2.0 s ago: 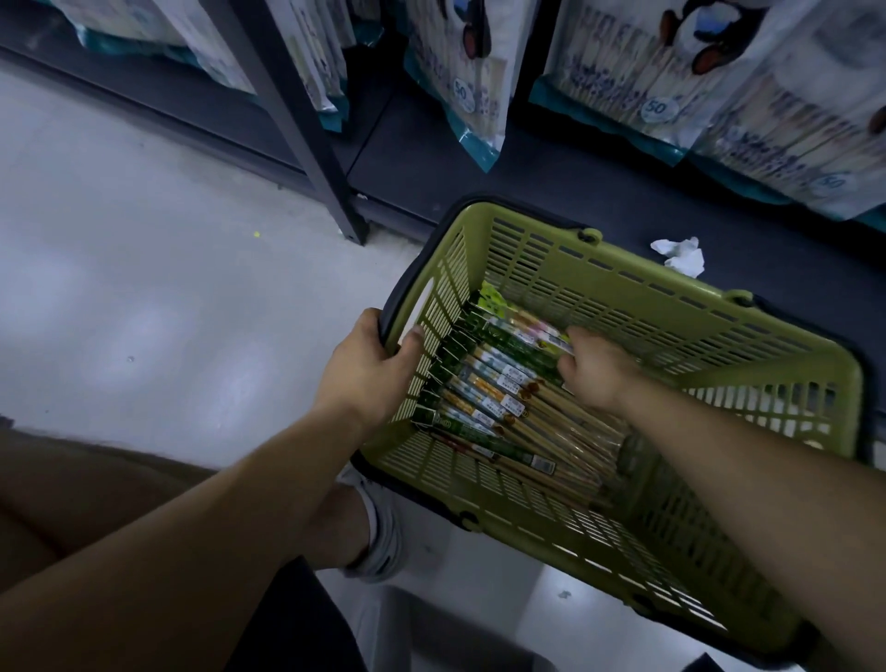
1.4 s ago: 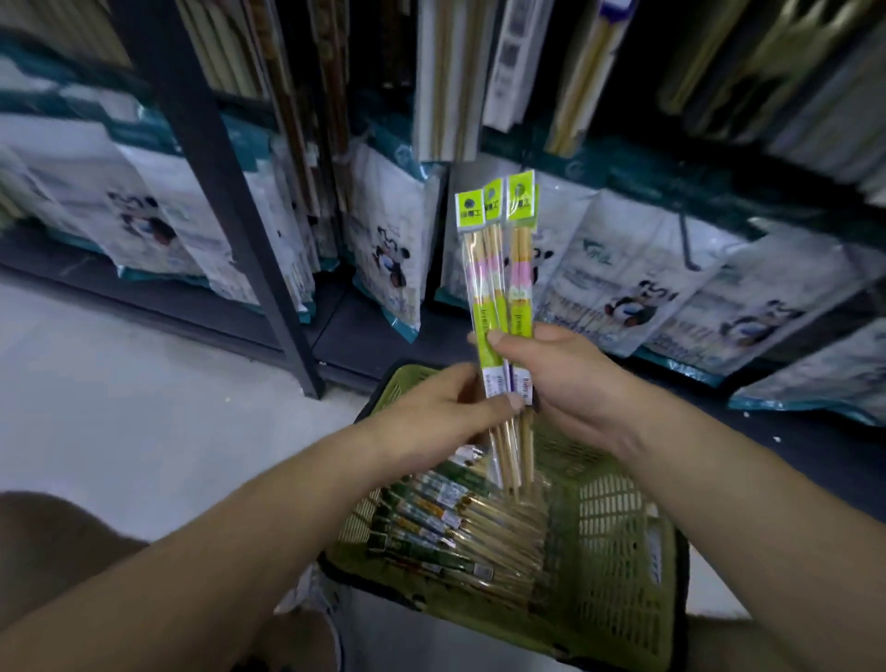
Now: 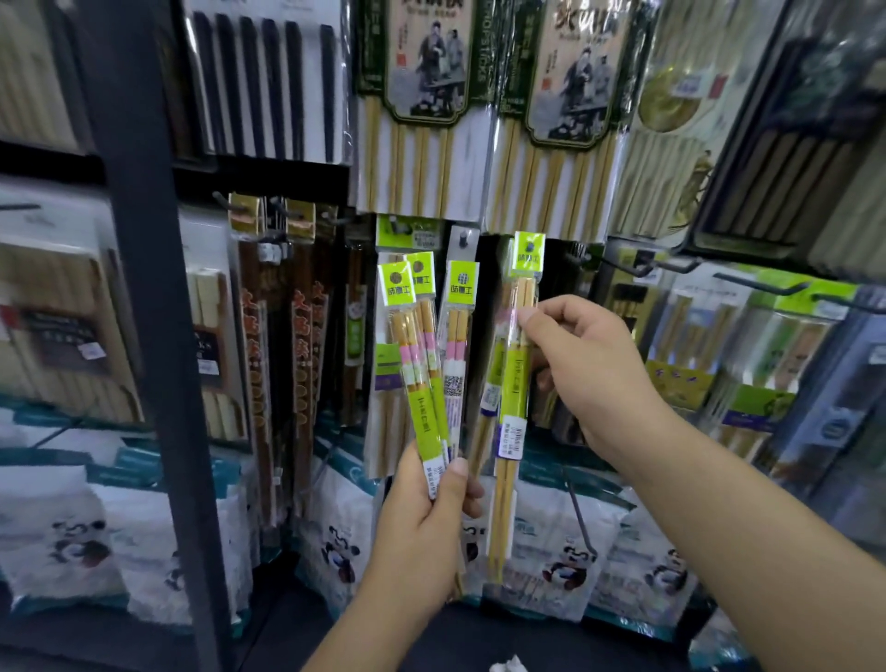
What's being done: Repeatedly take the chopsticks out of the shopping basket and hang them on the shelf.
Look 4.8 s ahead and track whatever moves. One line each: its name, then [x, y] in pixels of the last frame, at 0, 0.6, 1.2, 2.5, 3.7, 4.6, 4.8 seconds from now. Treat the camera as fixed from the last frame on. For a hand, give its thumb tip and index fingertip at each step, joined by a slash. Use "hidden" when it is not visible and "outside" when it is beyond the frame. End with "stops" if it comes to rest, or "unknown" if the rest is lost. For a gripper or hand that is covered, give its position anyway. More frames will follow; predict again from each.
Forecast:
lime-label chopstick pack: [512, 402] [504, 371] hidden [495, 378] hidden hidden hidden
lime-label chopstick pack: [454, 395] [457, 393] [484, 402] [520, 371] hidden hidden hidden
lime-label chopstick pack: [424, 413] [427, 407] [435, 413] [421, 406] [509, 400] hidden hidden
lime-label chopstick pack: [439, 402] [443, 397] [453, 405] [443, 399] [438, 413] [491, 408] [503, 400]
left hand: [453, 460]/[460, 453] [455, 448]/[471, 457] [464, 457]/[479, 448] [448, 439]/[464, 433] [437, 447]/[453, 447] [487, 441]/[506, 415] [499, 439]/[498, 415]
right hand: [519, 306]/[517, 327] [515, 308]/[514, 338] [492, 311]/[473, 347] [533, 316]/[536, 352] [521, 314]/[527, 360] [526, 317]/[509, 355] [516, 315]/[515, 359]

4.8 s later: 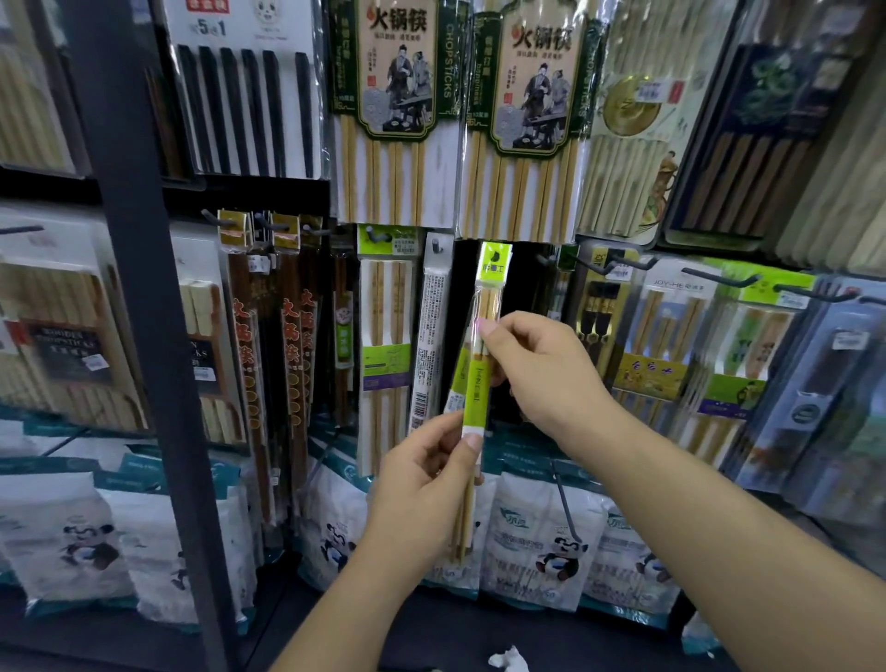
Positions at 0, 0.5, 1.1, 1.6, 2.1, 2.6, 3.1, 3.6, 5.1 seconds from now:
lime-label chopstick pack: [476, 395] [481, 391] [476, 378] [478, 367] [485, 356] [480, 361] [470, 400] hidden hidden
left hand: [474, 431]/[471, 408] [482, 439]/[485, 427] [470, 437]/[444, 390] [488, 312]/[470, 310] [494, 290]/[475, 283] [484, 315]/[483, 308] [390, 611]/[377, 592] outside outside
right hand: [485, 314]/[487, 356] [491, 305]/[497, 351] [503, 347]/[504, 360] [485, 358]/[500, 318] [483, 337]/[495, 302] [491, 344]/[494, 317] [470, 618]/[466, 611] outside outside

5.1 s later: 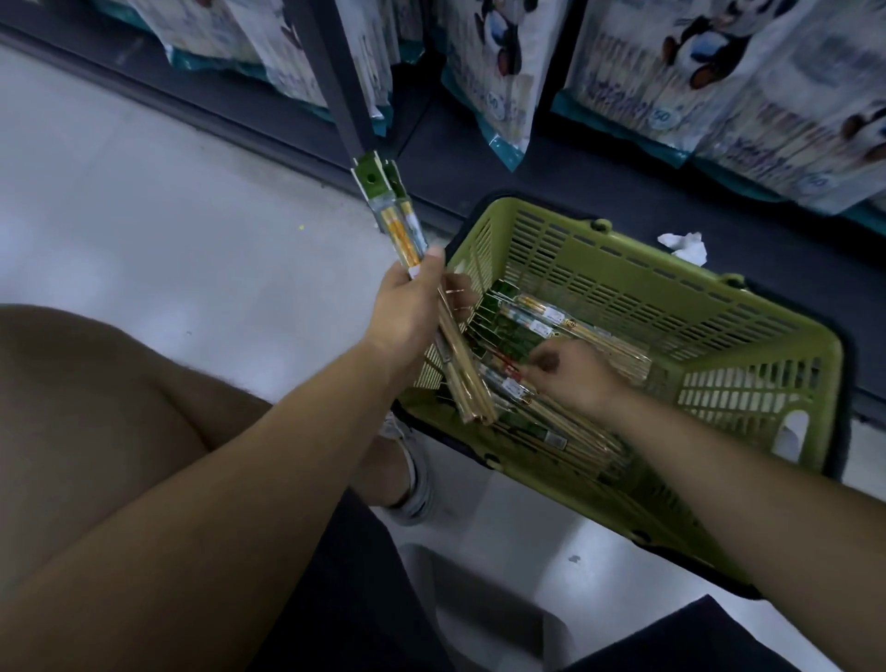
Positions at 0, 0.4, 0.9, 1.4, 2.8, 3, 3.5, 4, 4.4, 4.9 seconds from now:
bunch of green-topped chopstick packs: [432, 298] [430, 311] [428, 311] [445, 314] [415, 309] [416, 310] [450, 316] [456, 320] [424, 318] [425, 318]
left hand: [436, 249]/[442, 273] [441, 260]/[439, 283] [438, 262]/[437, 282] [465, 267]/[455, 294] [442, 266]/[429, 283] [442, 266]/[433, 284] [479, 268]/[462, 286] [495, 272]/[483, 285] [452, 267]/[434, 285] [450, 265]/[435, 284]
right hand: [516, 369]/[524, 366] [518, 408]/[537, 381] [526, 410]/[546, 395] [513, 338]/[526, 336] [514, 437]/[529, 394] [518, 423]/[526, 403] [537, 338]/[545, 346] [510, 308]/[512, 284] [512, 428]/[531, 383] [511, 424]/[521, 409]

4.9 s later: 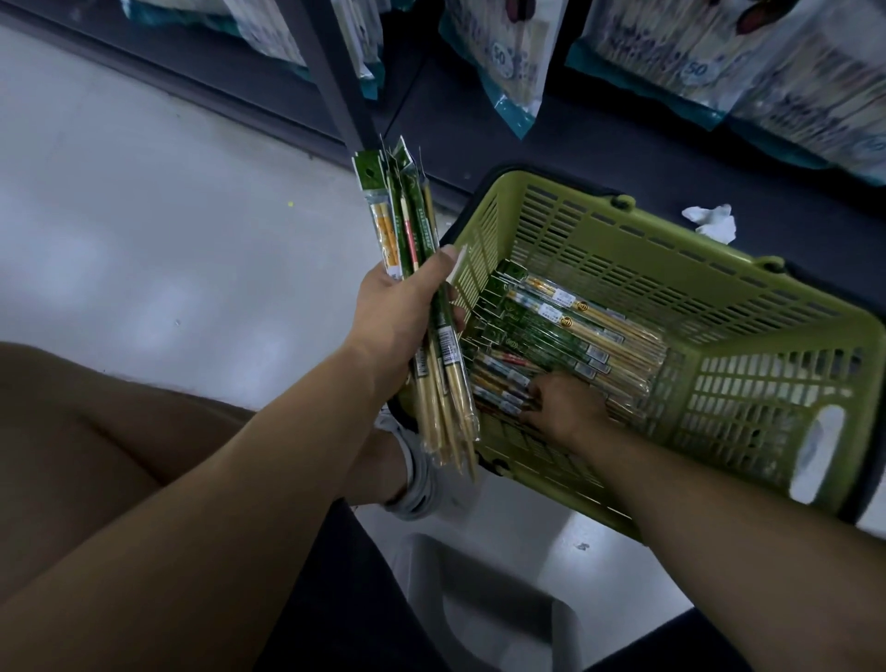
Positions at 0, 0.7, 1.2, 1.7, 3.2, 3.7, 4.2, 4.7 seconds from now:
bunch of green-topped chopstick packs: [426, 312] [464, 313] [735, 162] hidden hidden hidden hidden hidden
green-topped orange chopstick pack: hidden [578, 332] outside hidden hidden hidden hidden hidden
left hand: [452, 253]/[436, 273] [496, 247]/[470, 265] outside/[745, 16] unknown
right hand: [518, 414]/[529, 397] [559, 335]/[577, 346] [866, 93]/[851, 159] unknown

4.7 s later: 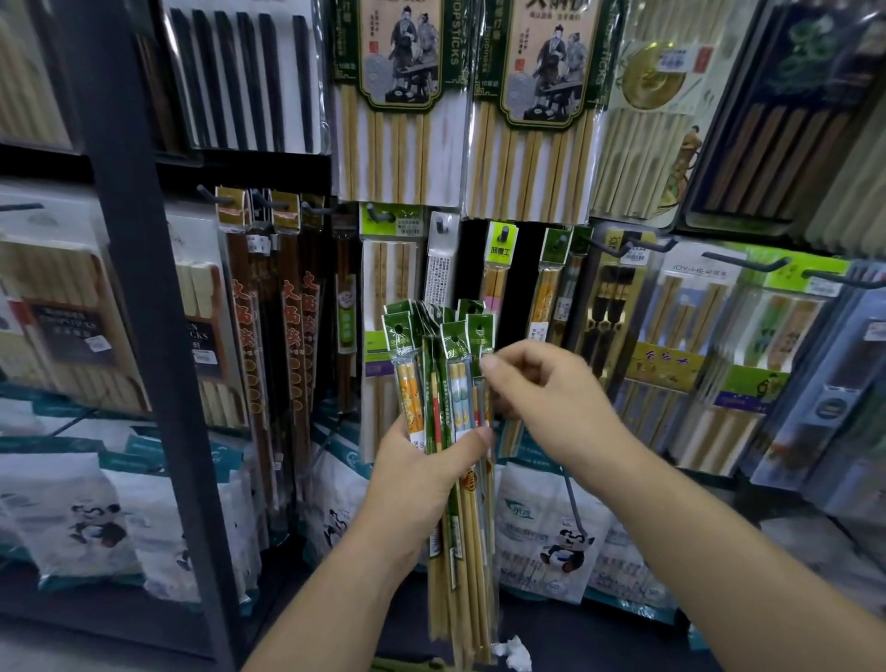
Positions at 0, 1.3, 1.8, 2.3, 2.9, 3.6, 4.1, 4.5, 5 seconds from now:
green-topped orange chopstick pack: [485, 464] [548, 384] [541, 378] [538, 307] [538, 307] hidden hidden hidden hidden
green-topped red chopstick pack: hidden hidden hidden hidden [504, 445] [539, 380] [521, 354] stops
green-topped red chopstick pack: hidden hidden hidden hidden hidden hidden [477, 454] [527, 416] [552, 382]
left hand: [488, 424]/[476, 403] [476, 422]/[436, 419] [475, 417]/[438, 407] [480, 430]/[455, 413] [474, 429]/[453, 416] [468, 427]/[447, 420] [483, 435]/[463, 419] [474, 431]/[452, 422] [473, 429]/[441, 417]
right hand: [482, 360]/[482, 373] [562, 251]/[538, 284] [566, 248]/[575, 293] [500, 322]/[496, 343] [519, 315]/[510, 334] [566, 254]/[553, 277] [477, 348]/[473, 355] [536, 305]/[530, 335] [571, 250]/[580, 308]

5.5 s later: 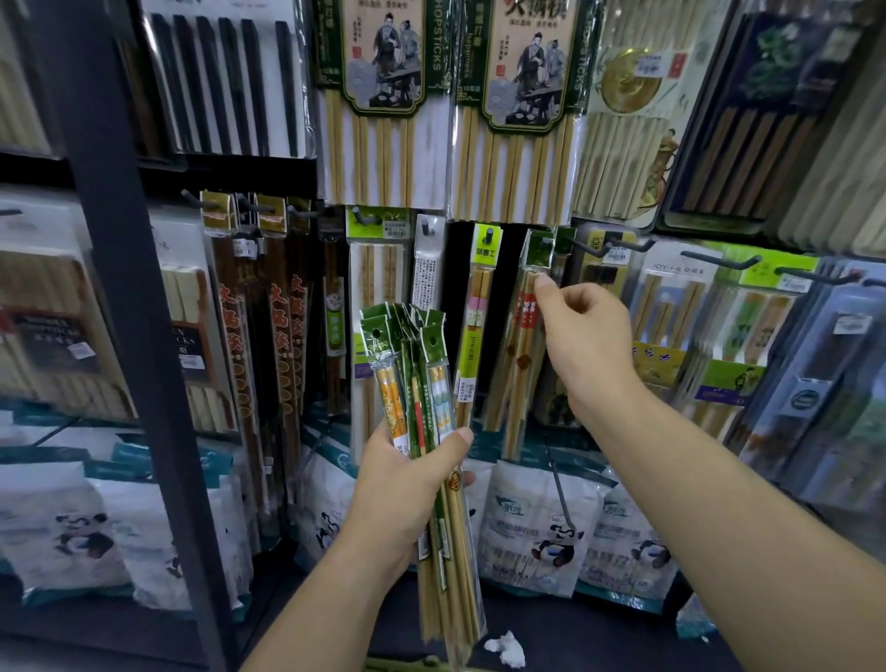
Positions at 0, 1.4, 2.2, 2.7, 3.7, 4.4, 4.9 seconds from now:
green-topped blue chopstick pack: [451, 478] [523, 379] [525, 374] [526, 365] [525, 300] [525, 300] hidden
dark green chopstick pack: hidden hidden hidden [448, 472] [484, 448] [536, 384] [527, 317]
left hand: [467, 428]/[447, 407] [465, 431]/[449, 430] [465, 431]/[449, 434] [464, 432]/[449, 430] [465, 427]/[472, 412] [456, 431]/[451, 431] [473, 434]/[461, 428]
right hand: [546, 273]/[548, 312] [553, 253]/[536, 280] [555, 249]/[556, 295] [551, 261]/[550, 295] [479, 330]/[477, 329] [552, 253]/[536, 288] [443, 340]/[450, 354]

